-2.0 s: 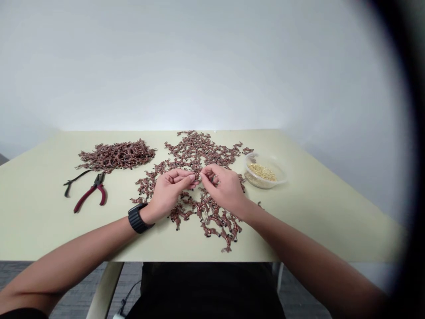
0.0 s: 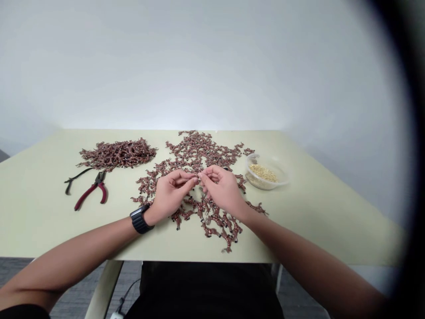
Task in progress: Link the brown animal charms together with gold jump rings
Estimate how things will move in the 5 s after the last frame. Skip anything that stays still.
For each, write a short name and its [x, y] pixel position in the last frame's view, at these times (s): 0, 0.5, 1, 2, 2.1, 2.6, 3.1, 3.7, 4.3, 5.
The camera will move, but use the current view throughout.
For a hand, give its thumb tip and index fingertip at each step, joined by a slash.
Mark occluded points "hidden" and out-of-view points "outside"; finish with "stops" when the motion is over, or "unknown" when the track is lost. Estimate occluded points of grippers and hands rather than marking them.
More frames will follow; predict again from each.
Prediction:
left hand: [197, 182]/[195, 179] [196, 180]/[196, 179] [196, 180]/[196, 179] [194, 178]/[193, 176] [195, 179]/[193, 177] [191, 174]/[194, 178] [196, 180]/[202, 183] [198, 184]/[199, 183] [201, 187]/[199, 188] [201, 187]/[198, 188]
right hand: [202, 175]/[202, 179] [202, 176]/[200, 167] [206, 178]/[203, 179] [205, 176]/[201, 177] [204, 177]/[201, 179] [205, 172]/[199, 165] [202, 177]/[200, 175] unknown

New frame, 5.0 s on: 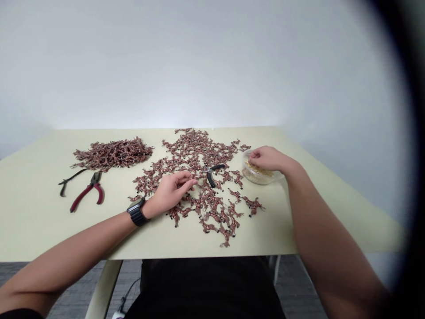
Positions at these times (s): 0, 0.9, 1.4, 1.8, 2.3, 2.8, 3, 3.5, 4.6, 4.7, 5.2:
left hand: [198, 183]/[195, 184] [190, 173]/[192, 176] [186, 171]/[191, 173] [189, 170]/[191, 175] [197, 177]/[196, 179] [199, 181]/[199, 181] [199, 182]/[198, 180] [196, 183]/[199, 178] [195, 182]/[198, 179] stops
right hand: [253, 161]/[254, 164] [200, 174]/[200, 175] [205, 178]/[193, 177] [203, 172]/[202, 174] [200, 173]/[199, 176] [198, 177]/[196, 177] stops

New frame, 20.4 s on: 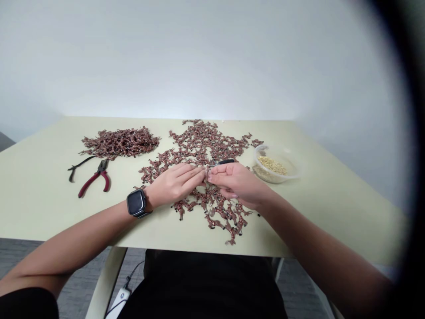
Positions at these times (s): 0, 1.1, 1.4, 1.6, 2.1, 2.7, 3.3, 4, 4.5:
brown animal charm: [205, 175] [204, 176] [202, 176] [201, 167] [197, 164] [202, 177] [205, 178] [203, 175] [194, 164]
black-handled pliers: [222, 163] [222, 163] [222, 163] [222, 163] [227, 158] [212, 159] [210, 163] [209, 167] [223, 155]
left hand: [198, 185]/[209, 177] [204, 184]/[204, 176] [201, 184]/[207, 174] [201, 176]/[201, 166] [199, 169]/[198, 167] [205, 176]/[205, 178] [204, 175]/[208, 179] [203, 174]/[207, 180] [193, 160]/[200, 165]
right hand: [206, 180]/[208, 184] [210, 174]/[210, 177] [205, 175]/[207, 181] [218, 160]/[218, 162] [227, 159]/[232, 167] [216, 162]/[215, 158] [206, 190]/[209, 156] [209, 174]/[207, 167] [219, 163]/[219, 154]

